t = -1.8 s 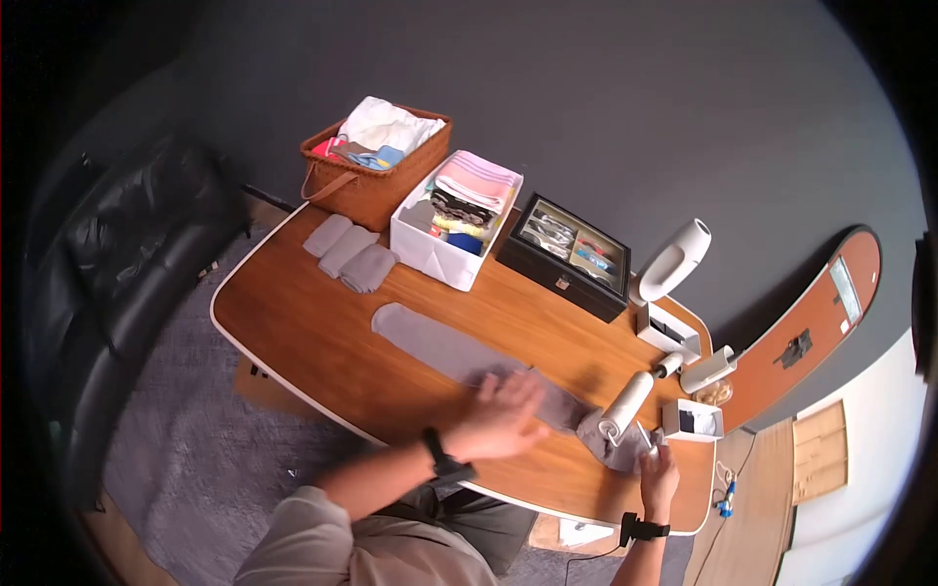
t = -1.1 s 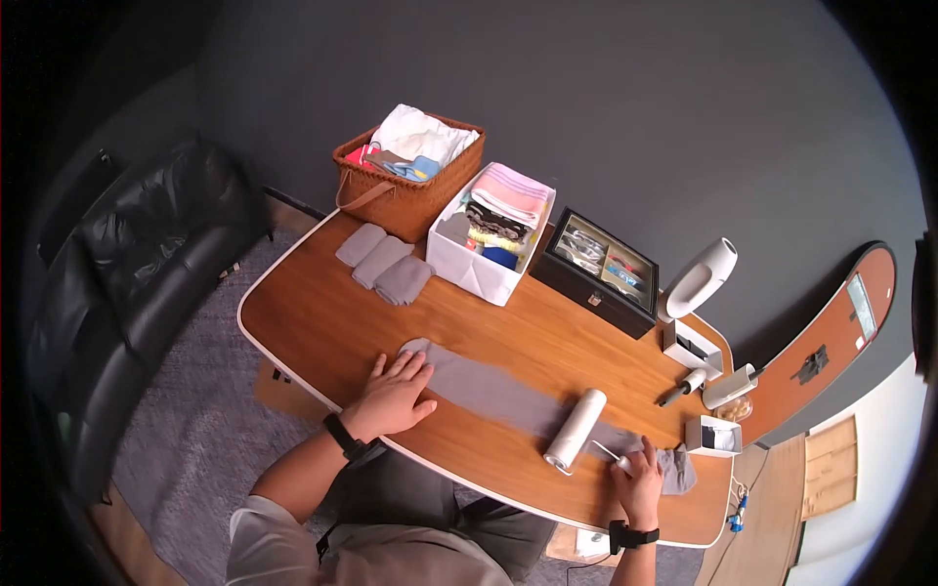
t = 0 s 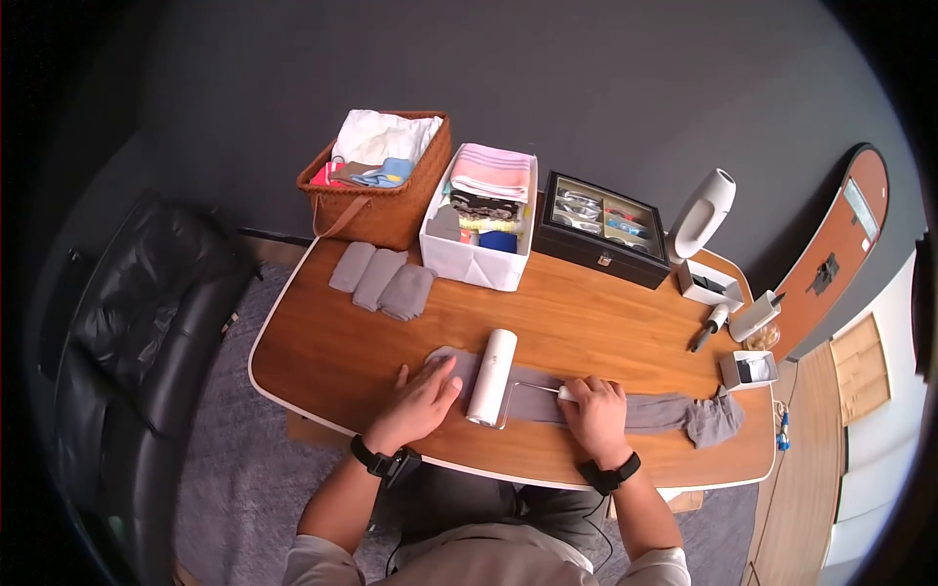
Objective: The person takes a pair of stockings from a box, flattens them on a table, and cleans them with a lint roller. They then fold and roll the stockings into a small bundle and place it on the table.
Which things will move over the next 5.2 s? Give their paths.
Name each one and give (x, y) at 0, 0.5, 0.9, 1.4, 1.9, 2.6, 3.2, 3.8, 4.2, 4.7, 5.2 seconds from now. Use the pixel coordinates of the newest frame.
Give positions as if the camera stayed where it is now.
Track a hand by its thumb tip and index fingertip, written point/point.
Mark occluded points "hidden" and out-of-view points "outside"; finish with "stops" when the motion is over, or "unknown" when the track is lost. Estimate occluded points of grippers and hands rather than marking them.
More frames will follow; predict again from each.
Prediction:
light gray stockings: (539, 400) (532, 393) (536, 396) (566, 405) (540, 399) (553, 395) (527, 388) (523, 387) (527, 378) (541, 378) (528, 379)
large white lint roller: (492, 377) (477, 370) (481, 369) (534, 386) (487, 374) (522, 381) (547, 387) (560, 391) (565, 388) (596, 397) (570, 388)
left hand: (456, 382)/(450, 359) (432, 383)/(422, 362) (462, 388)/(444, 358) (461, 393)/(449, 373) (440, 393)/(437, 375) (438, 385)/(421, 357) (498, 413)/(496, 390) (479, 418)/(483, 402) (470, 395)/(458, 369) (537, 419)/(525, 389) (516, 413)/(502, 387)
right hand: (565, 400)/(572, 391) (553, 391)/(556, 382) (557, 392)/(563, 383) (605, 411)/(609, 402) (568, 400)/(570, 388) (602, 397)/(603, 384) (623, 408)/(625, 397) (632, 413)/(634, 402) (640, 411)/(642, 398) (667, 421)/(668, 407) (649, 409)/(649, 398)

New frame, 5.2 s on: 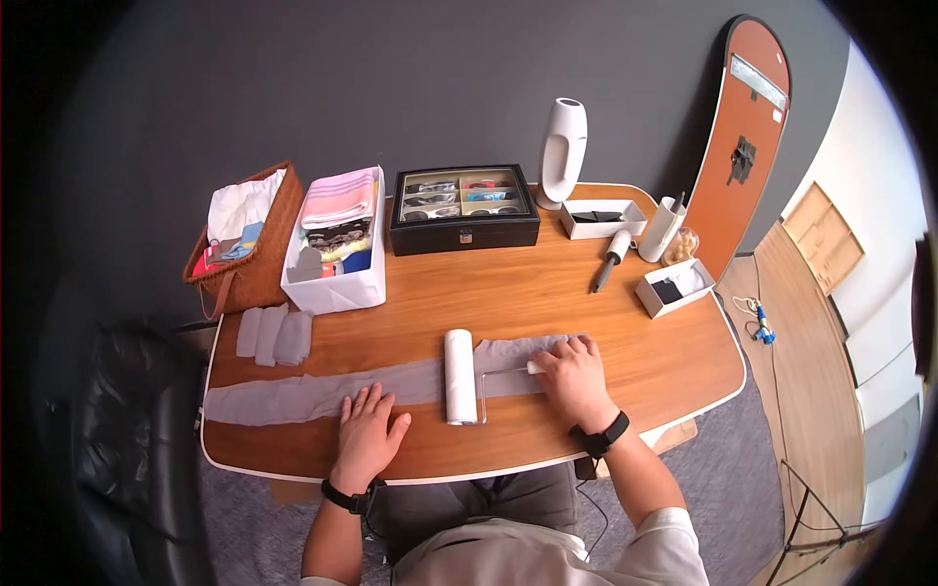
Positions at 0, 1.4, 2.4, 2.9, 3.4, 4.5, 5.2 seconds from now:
light gray stockings: (407, 382) (415, 382) (387, 389) (389, 389) (388, 391) (393, 383) (403, 381)
large white lint roller: (460, 377) (651, 309) (682, 289) stops
left hand: (404, 418)/(389, 397) (400, 416)/(380, 397) (520, 405)/(506, 376) (543, 396)/(530, 363) (525, 400)/(513, 364) (500, 406)/(486, 371) unknown
right hand: (545, 372)/(540, 361) (697, 354)/(700, 343) (618, 338)/(630, 335) (573, 346)/(585, 336) (567, 339)/(579, 329) (570, 330)/(580, 328) (542, 338)/(561, 335)

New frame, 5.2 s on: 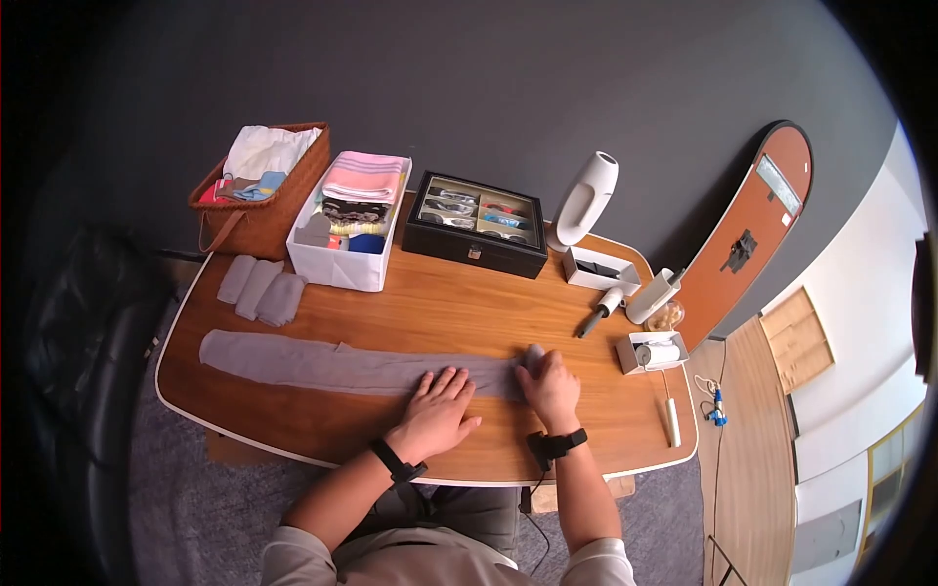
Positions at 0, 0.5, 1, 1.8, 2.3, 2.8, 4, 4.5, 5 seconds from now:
light gray stockings: (381, 372) (374, 372) (392, 370) (378, 368) (381, 370) (390, 368) (364, 372) (385, 364) (359, 363)
right hand: (524, 366)/(542, 368) (522, 372)/(546, 378) (551, 372)/(567, 378) (530, 381)/(540, 359) (531, 373)/(548, 380) (533, 370)/(557, 360) (513, 364)/(536, 372) (494, 367)/(512, 372) (478, 354)/(486, 351)

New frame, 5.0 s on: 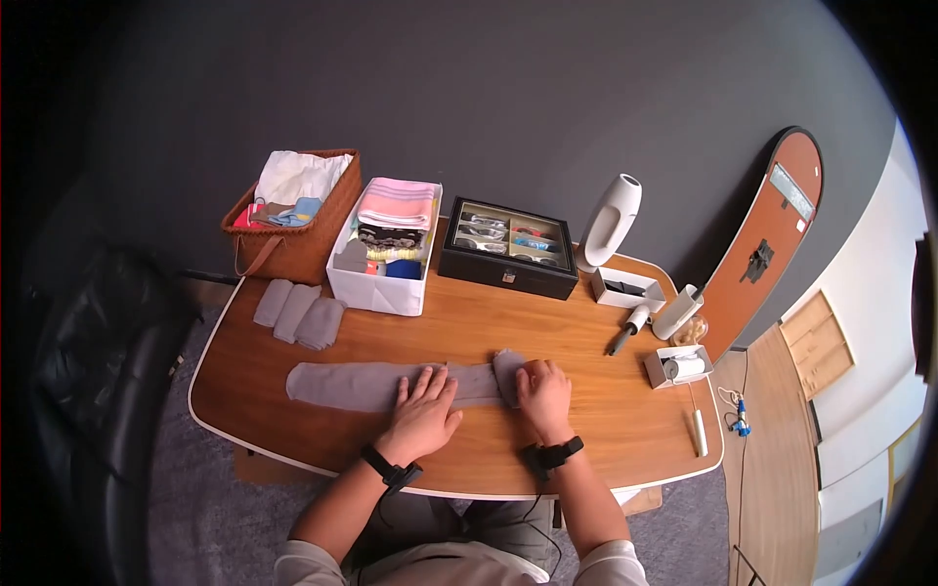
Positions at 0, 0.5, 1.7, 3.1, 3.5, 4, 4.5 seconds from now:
light gray stockings: (403, 385) (412, 386) (442, 385) (443, 377) (448, 376) (447, 376) (451, 393)
left hand: (457, 414)/(449, 381) (453, 429)/(442, 394) (420, 421)/(406, 390) (494, 422)/(486, 386) (490, 431)/(491, 398) (416, 397)/(404, 361) (439, 420)/(427, 382)
right hand: (518, 374)/(525, 371) (516, 380)/(537, 383) (518, 372)/(538, 372) (497, 385)/(495, 359) (498, 387)/(500, 361) (510, 394)/(505, 370) (529, 384)/(546, 382)

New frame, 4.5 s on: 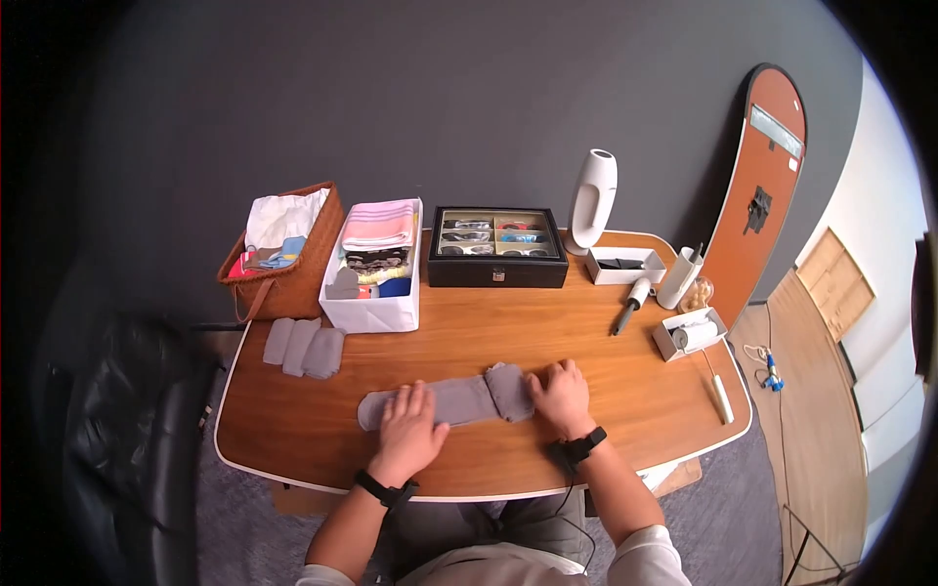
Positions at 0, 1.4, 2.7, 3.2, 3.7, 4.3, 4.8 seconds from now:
light gray stockings: (454, 400) (431, 392) (406, 412) (380, 411) (366, 407) (364, 397) (351, 345)
left hand: (445, 427)/(428, 393) (451, 422)/(449, 397) (381, 441)/(373, 418) (379, 446)/(365, 412) (379, 446)/(369, 407) (410, 432)/(388, 405) (379, 372)/(369, 356)
right hand: (531, 378)/(549, 373) (477, 405)/(479, 378) (425, 405)/(453, 400) (385, 423)/(386, 404) (392, 434)/(383, 403) (453, 402)/(466, 368) (462, 404)/(477, 370)

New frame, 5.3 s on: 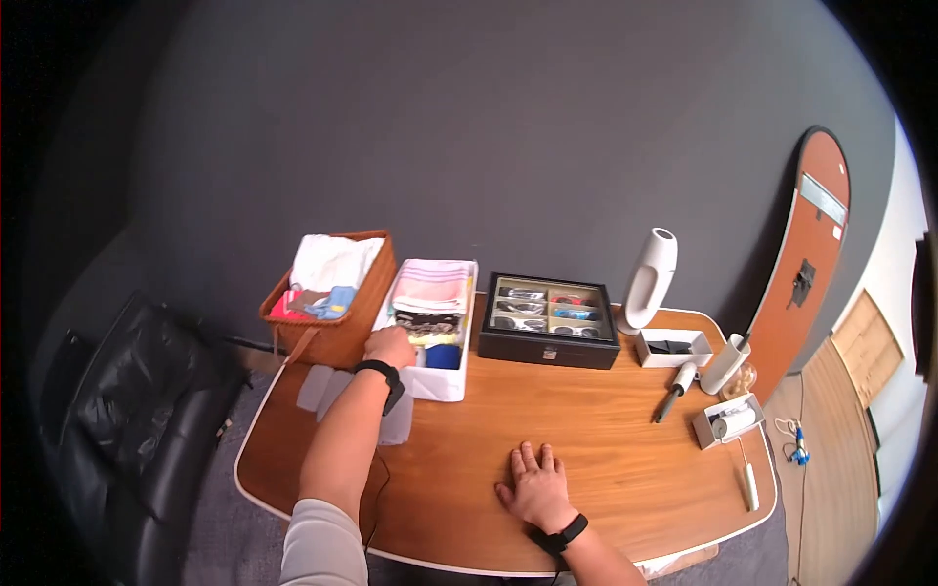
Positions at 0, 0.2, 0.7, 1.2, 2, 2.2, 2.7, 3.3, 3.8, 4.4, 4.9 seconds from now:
darker gray stockings: (396, 358) (402, 363) (417, 380) (504, 483) (497, 498) (506, 489) (494, 489) (465, 496) (465, 496) (463, 492) (469, 487)
left hand: (410, 350)/(400, 346) (407, 353)/(402, 348) (409, 381)/(420, 353) (494, 483)/(505, 461) (448, 456)/(492, 468) (478, 479)/(520, 504) (431, 482)/(433, 471) (405, 485)/(403, 469) (382, 480)/(382, 465) (398, 493)/(381, 465) (371, 488)/(352, 461)
right hand: (500, 485)/(519, 450) (502, 486)/(520, 449) (500, 486)/(519, 449) (508, 478)/(498, 484) (519, 504)/(489, 491) (516, 505)/(488, 491) (531, 499)/(519, 477) (493, 516)/(496, 500) (508, 521)/(510, 503) (541, 511)/(541, 488) (584, 497)/(586, 478)

